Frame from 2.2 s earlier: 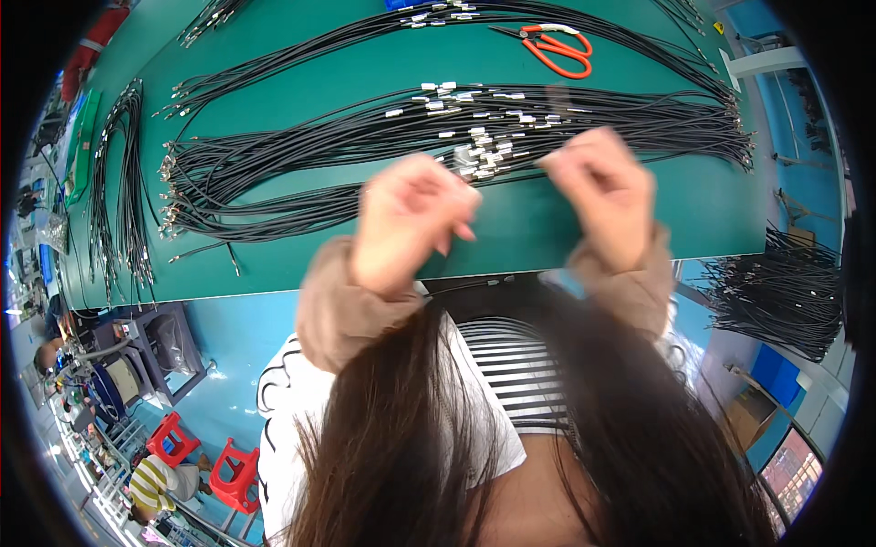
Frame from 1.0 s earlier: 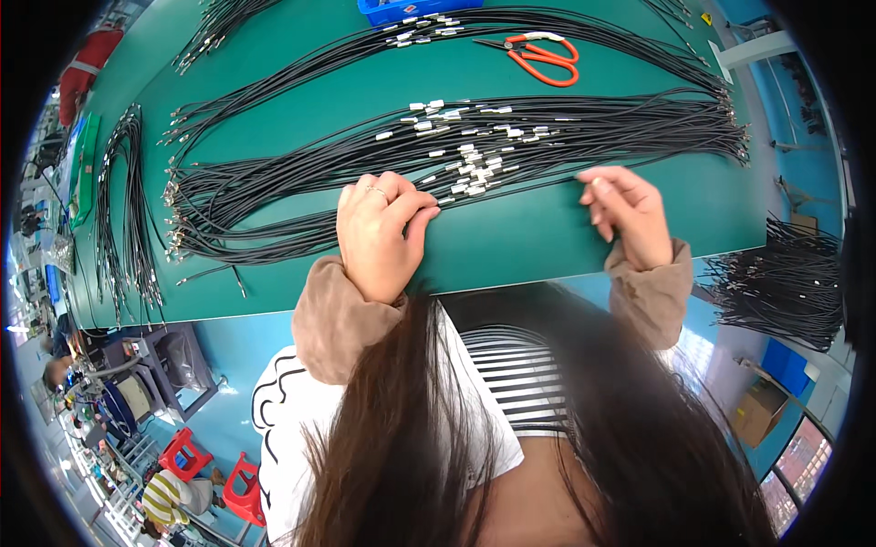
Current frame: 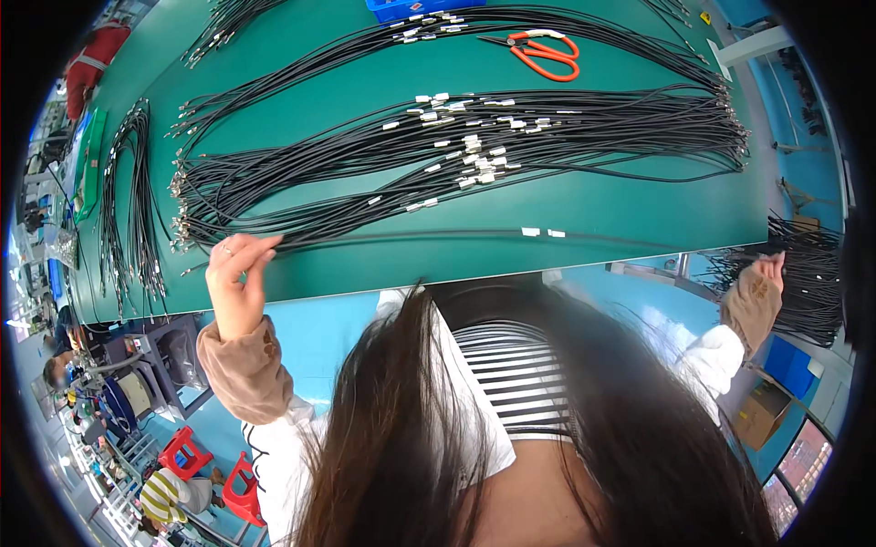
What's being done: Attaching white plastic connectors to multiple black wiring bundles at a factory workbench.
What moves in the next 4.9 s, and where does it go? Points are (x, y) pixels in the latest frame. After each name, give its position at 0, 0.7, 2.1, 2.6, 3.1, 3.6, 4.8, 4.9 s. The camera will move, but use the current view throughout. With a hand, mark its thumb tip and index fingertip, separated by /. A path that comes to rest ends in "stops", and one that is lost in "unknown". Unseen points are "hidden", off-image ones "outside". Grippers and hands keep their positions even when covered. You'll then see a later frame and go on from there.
black cable with white sleeves: (542, 232) (504, 293) (498, 283) (498, 281) (499, 280) (456, 266) hidden hidden
left hand: (268, 254)/(273, 240) (247, 215)/(250, 209) (465, 181)/(466, 186) (487, 206)/(495, 211) (490, 217)/(484, 214) (90, 251)/(97, 240) (417, 202)/(413, 196) (413, 197)/(411, 192)
right hand: (776, 261)/(773, 254) (699, 154)/(685, 143) (500, 199)/(504, 197) (502, 178)/(495, 176) (498, 179)/(491, 176) unknown

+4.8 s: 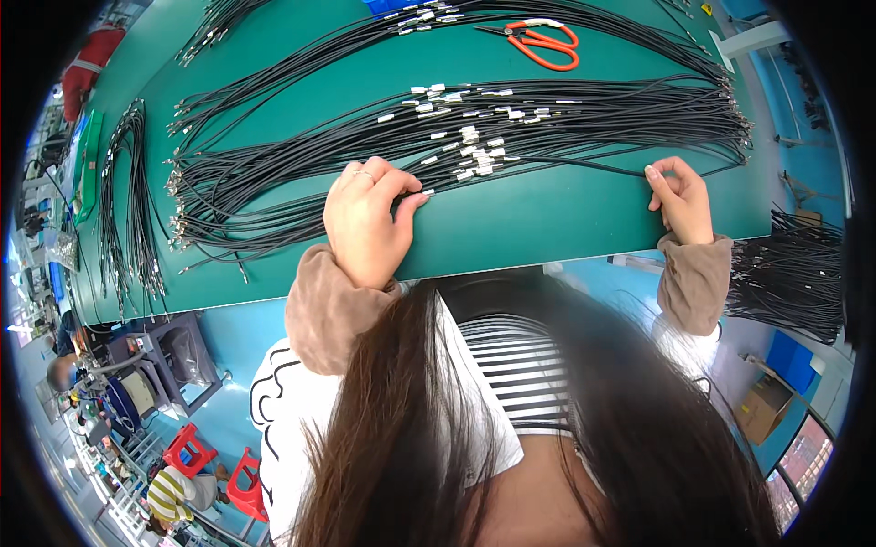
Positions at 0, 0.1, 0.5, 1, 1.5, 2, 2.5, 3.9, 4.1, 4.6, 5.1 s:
black cable with white sleeves: (424, 194) (425, 194) (298, 224) (371, 214) (493, 171) (567, 301) (504, 285) (495, 277) (496, 279) (493, 274) (485, 104)
left hand: (413, 196)/(409, 189) (409, 190)/(407, 185) (236, 263)/(219, 258) (296, 247)/(278, 249) (310, 226)/(316, 210) (223, 314)/(220, 308) (370, 183)/(372, 178) (467, 197)/(475, 204) (473, 201)/(481, 208) (457, 191)/(462, 194) (89, 221)/(97, 211)
right hand: (650, 170)/(652, 177) (649, 169)/(651, 176) (675, 150)/(680, 147) (727, 134)/(723, 123) (802, 195)/(798, 188) (779, 265)/(776, 250) (541, 200)/(530, 202) (480, 157)/(475, 157) (482, 160)/(477, 163) (512, 151)/(512, 151) unknown

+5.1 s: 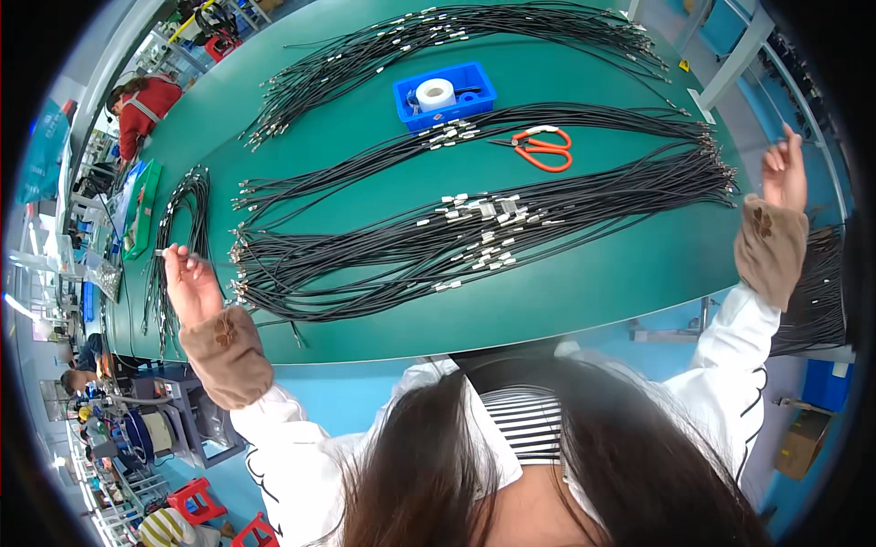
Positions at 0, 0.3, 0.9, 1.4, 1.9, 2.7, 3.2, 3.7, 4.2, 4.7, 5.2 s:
black cable with white sleeves: (449, 284) (449, 284) (453, 286) (444, 269) (343, 282) (567, 306) (496, 358) (495, 349) (493, 350) (497, 347) (498, 345)
left hand: (166, 252)/(174, 247) (221, 222)/(232, 217) (458, 289)/(455, 282) (448, 268)/(444, 261) (270, 298)/(269, 300) (262, 325)/(264, 318) (240, 310)/(242, 311) (438, 240)/(442, 250) (450, 245)/(444, 245) (447, 247)/(456, 251) (481, 273)/(485, 275)
right hand: (796, 136)/(781, 121) (708, 116)/(696, 111) (590, 266)/(577, 262) (565, 278)/(552, 278) (650, 214)/(634, 211) (775, 287)/(770, 272) (753, 227)/(740, 210) (504, 289)/(508, 295) (516, 282)/(519, 292) (516, 248)/(512, 263) (486, 241)/(486, 250)

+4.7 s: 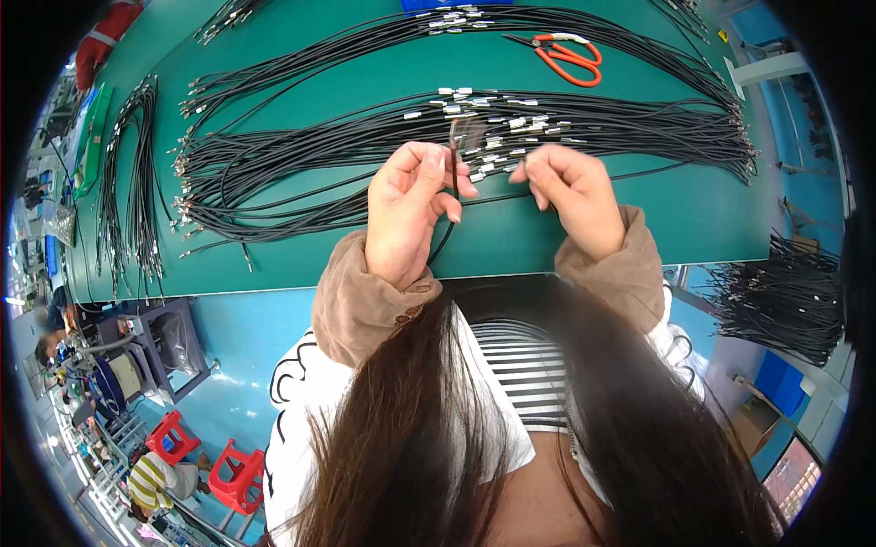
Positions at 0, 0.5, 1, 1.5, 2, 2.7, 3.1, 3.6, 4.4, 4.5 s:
black cable with white sleeves: (495, 286) (498, 283) (498, 285) (487, 140) hidden hidden hidden hidden hidden hidden
black cable with white sleeves: (463, 202) (463, 202) (463, 202) (463, 202) (463, 202) (257, 173) (412, 198) (543, 261) (496, 287) (492, 286)
left hand: (442, 153)/(453, 159) (482, 190)/(486, 193) (485, 196)/(486, 199) (92, 192)/(99, 181) (260, 138)/(262, 128) (175, 198)/(176, 195) (285, 224)/(293, 206) (222, 278)/(224, 270) (429, 145)/(436, 156) (440, 147)/(440, 156)
right hand: (530, 165)/(520, 182) (496, 151)/(491, 162) (498, 156)/(494, 170) unknown

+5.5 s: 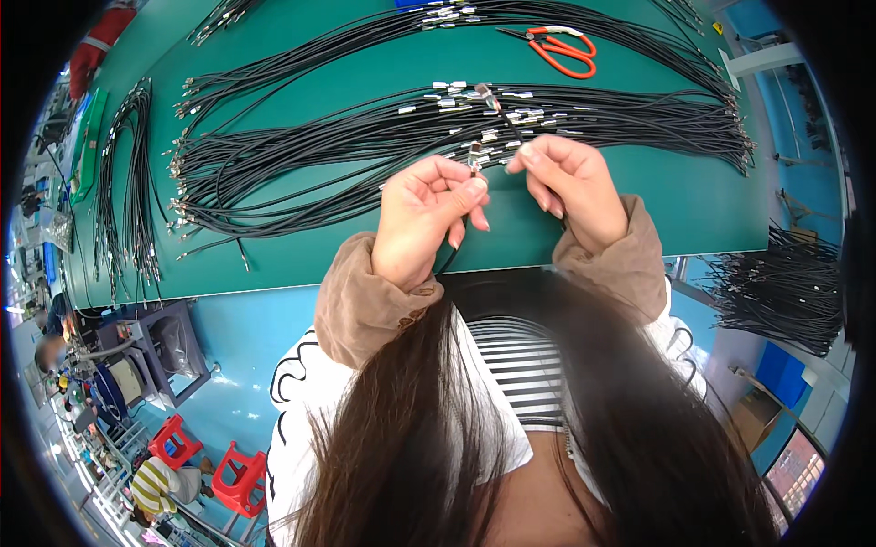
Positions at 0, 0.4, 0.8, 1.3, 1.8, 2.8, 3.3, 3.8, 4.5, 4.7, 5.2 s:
black cable with white sleeves: (495, 278) (498, 275) (494, 279) (458, 163) hidden hidden hidden hidden hidden hidden hidden
black cable with white sleeves: hidden hidden hidden hidden hidden (266, 178) (591, 165) (592, 200) (483, 280) (492, 277) (494, 283)
left hand: (478, 182)/(474, 178) (497, 195)/(497, 196) (474, 198)/(471, 194) (78, 219)/(84, 210) (243, 113)/(245, 99) (236, 212)/(234, 203) (276, 181)/(282, 173) (196, 251)/(194, 247) (404, 165)/(412, 155) (451, 145)/(451, 151) (469, 168)/(459, 165)
right hand: (527, 151)/(514, 174) (498, 150)/(499, 169) (525, 162)/(517, 171) unknown

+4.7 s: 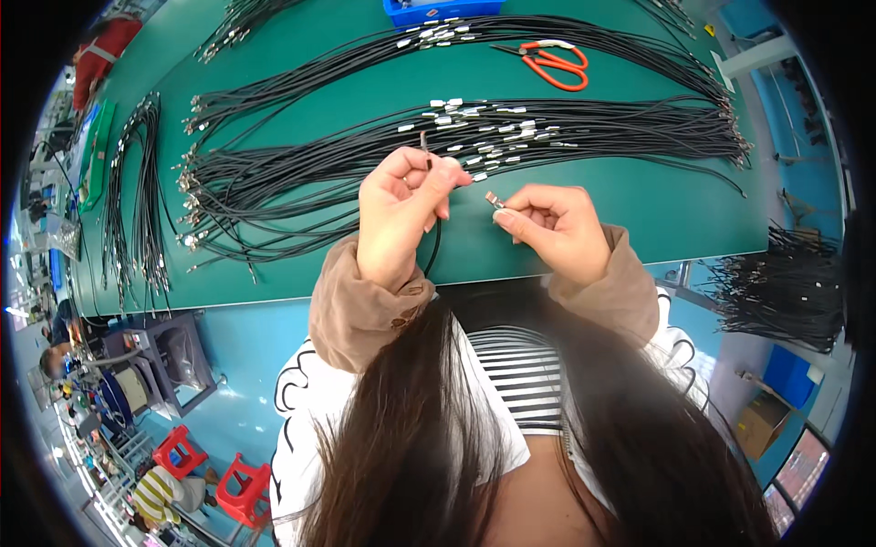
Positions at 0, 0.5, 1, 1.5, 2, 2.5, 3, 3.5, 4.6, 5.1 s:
black cable with white sleeves: (493, 289) (495, 294) (495, 291) (499, 291) (482, 288) (487, 131) (455, 3) outside hidden hidden
black cable with white sleeves: hidden hidden hidden hidden hidden hidden hidden hidden (483, 216) (518, 196)
left hand: (447, 161)/(447, 167) (465, 183)/(456, 180) (472, 185)/(471, 186) (484, 206)/(491, 216) (436, 189)/(441, 190) (77, 223)/(81, 214) (113, 115)/(123, 102) (162, 75)/(179, 77) (413, 236)/(412, 236) (319, 223)/(327, 209)
right hand: (502, 216)/(505, 221) (492, 220)/(493, 221) (507, 202)/(505, 201) (503, 175)/(501, 176) (524, 178)/(530, 178) unknown

